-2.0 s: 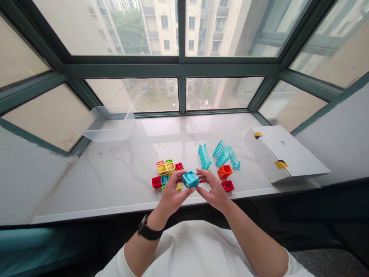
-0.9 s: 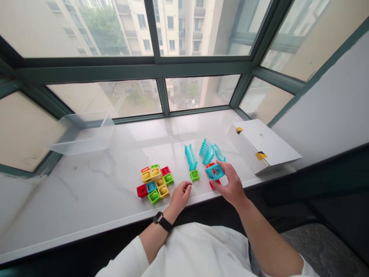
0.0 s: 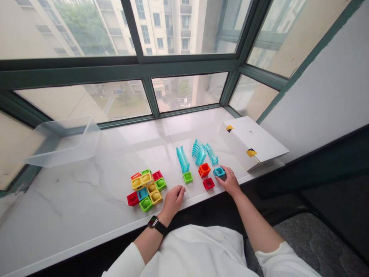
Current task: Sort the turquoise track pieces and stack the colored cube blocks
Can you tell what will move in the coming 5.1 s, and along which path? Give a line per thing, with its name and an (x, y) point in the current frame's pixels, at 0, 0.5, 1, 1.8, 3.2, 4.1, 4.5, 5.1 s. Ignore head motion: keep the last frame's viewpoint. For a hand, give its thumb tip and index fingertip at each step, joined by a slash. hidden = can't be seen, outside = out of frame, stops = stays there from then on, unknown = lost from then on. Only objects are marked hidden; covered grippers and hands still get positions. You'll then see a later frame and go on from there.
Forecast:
yellow cube block: (146, 178) (146, 178) (146, 178) (146, 178) (148, 181) (169, 178) (183, 184) (172, 195)
yellow cube block: (137, 183) (137, 183) (137, 183) (137, 183) (139, 185) (140, 194) stops
left hand: (184, 188)/(184, 195) (184, 188)/(184, 195) (184, 189)/(185, 196) (182, 189)/(185, 195) (143, 188)/(143, 178) (147, 194)/(144, 185) (153, 195)/(147, 182) (170, 204)/(172, 194)
right hand: (217, 176)/(220, 166) (217, 177)/(219, 167) (217, 177)/(220, 166) (222, 176)/(225, 164) (154, 184)/(148, 175) (169, 189)/(173, 174) (182, 193)/(187, 182) (173, 205)/(175, 188)

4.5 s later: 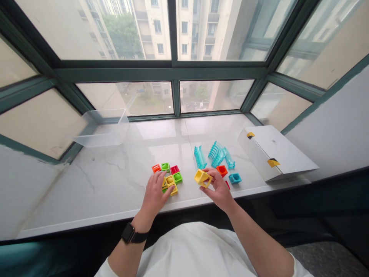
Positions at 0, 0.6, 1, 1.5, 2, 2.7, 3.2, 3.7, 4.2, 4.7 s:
yellow cube block: (203, 178) (194, 186) (193, 188) (195, 187) (198, 184) (198, 190) (208, 189) (208, 190) (203, 187) (205, 187)
left hand: (172, 184)/(168, 172) (191, 193)/(192, 185) (189, 192)/(196, 186) (186, 188)/(196, 192) (188, 185)/(189, 185) (194, 190)/(192, 182) (206, 197)/(206, 188) (204, 197)/(204, 187) stops
right hand: (201, 187)/(207, 178) (193, 195)/(197, 180) (195, 196)/(197, 179) (195, 197)/(199, 182) (199, 191)/(202, 178) (201, 195)/(199, 183) (214, 192)/(210, 183) (210, 185)/(204, 181) (199, 186)/(198, 178) (202, 187)/(201, 176)

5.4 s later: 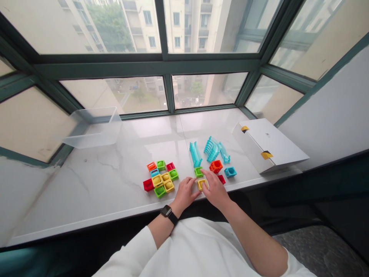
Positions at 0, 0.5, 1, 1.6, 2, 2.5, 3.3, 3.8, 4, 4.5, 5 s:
yellow cube block: (157, 180) (157, 180) (158, 181) (173, 174) (195, 177) (183, 186) (178, 186) (181, 190) (183, 190) (193, 184) (204, 179)
left hand: (200, 192)/(199, 180) (156, 187)/(151, 179) (159, 186)/(157, 176) (159, 187)/(157, 176) (165, 185)/(163, 175) (180, 197)/(180, 189) (168, 185)/(176, 182) (177, 184)/(177, 183) (178, 180)/(179, 186) (194, 194)/(191, 181) (198, 190)/(196, 175)
right hand: (205, 183)/(199, 170) (197, 182)/(190, 174) (168, 186)/(163, 173) (174, 182)/(176, 172) (196, 185)/(198, 173) (184, 194)/(187, 179) (183, 193)/(183, 177) (184, 197)/(183, 184) (187, 198)/(186, 185) (198, 190)/(196, 177) (209, 183)/(205, 173)

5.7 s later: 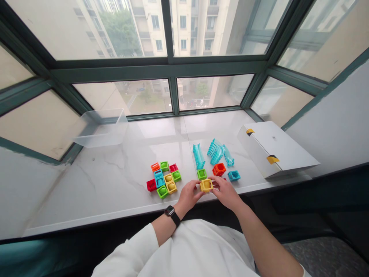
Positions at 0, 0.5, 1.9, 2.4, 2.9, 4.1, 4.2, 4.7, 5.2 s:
green cube block: (163, 192) (163, 192) (163, 192) (163, 192) (161, 193) (151, 191) (151, 189) (167, 183) (180, 184)
left hand: (204, 192)/(202, 184) (204, 193)/(202, 184) (205, 194)/(202, 184) (182, 195)/(181, 199) (162, 197)/(159, 189) (150, 192)/(147, 187) (146, 190)/(147, 184) (165, 180)/(167, 174) (182, 192)/(178, 175)
right hand: (212, 189)/(207, 179) (212, 190)/(207, 179) (212, 190)/(206, 178) (210, 179)/(206, 171) (175, 192)/(166, 181) (171, 194)/(163, 183) (171, 192)/(163, 181) (176, 183)/(173, 180) (189, 188)/(189, 189)

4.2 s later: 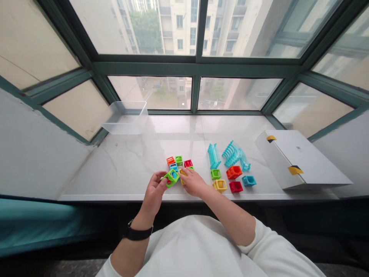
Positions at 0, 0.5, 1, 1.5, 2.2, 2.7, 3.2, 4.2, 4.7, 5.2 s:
green cube block: (171, 178) (189, 174) (201, 177) (198, 182) (206, 180) (210, 180) (230, 165) (217, 171) stops
left hand: (166, 177)/(166, 173) (186, 171)/(187, 166) (201, 185)/(198, 169) (200, 182)/(200, 172) (197, 177)/(201, 174) (205, 177)/(208, 171) (211, 178)/(211, 170) stops
right hand: (184, 185)/(177, 173) (197, 175)/(193, 172) (208, 183)/(208, 184) (203, 189)/(206, 171) (208, 187)/(212, 176) (212, 189)/(210, 171) (233, 172)/(232, 161) (221, 173)/(219, 166) stops

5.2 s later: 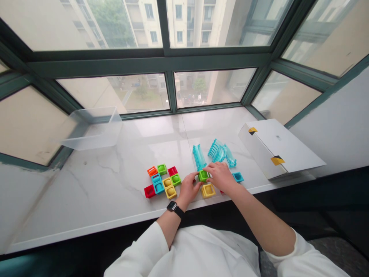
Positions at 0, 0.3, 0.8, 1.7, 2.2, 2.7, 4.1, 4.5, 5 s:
green cube block: (176, 180) (176, 180) (176, 180) (176, 180) (176, 180) (175, 180) (188, 175) (181, 184) (185, 190)
left hand: (201, 183)/(200, 173) (201, 182)/(200, 173) (200, 182)/(199, 174) (198, 185)/(193, 172) (156, 185)/(157, 178) (169, 182)/(173, 173) (172, 184)/(174, 175) (179, 197)/(175, 179) (182, 200)/(180, 182)
right hand: (207, 178)/(204, 172) (211, 176)/(207, 171) (208, 193)/(204, 186) (206, 187)/(203, 183) (182, 195)/(175, 189) (178, 197)/(174, 184) (195, 193)/(189, 181) (191, 204)/(181, 192) (198, 200)/(193, 192)

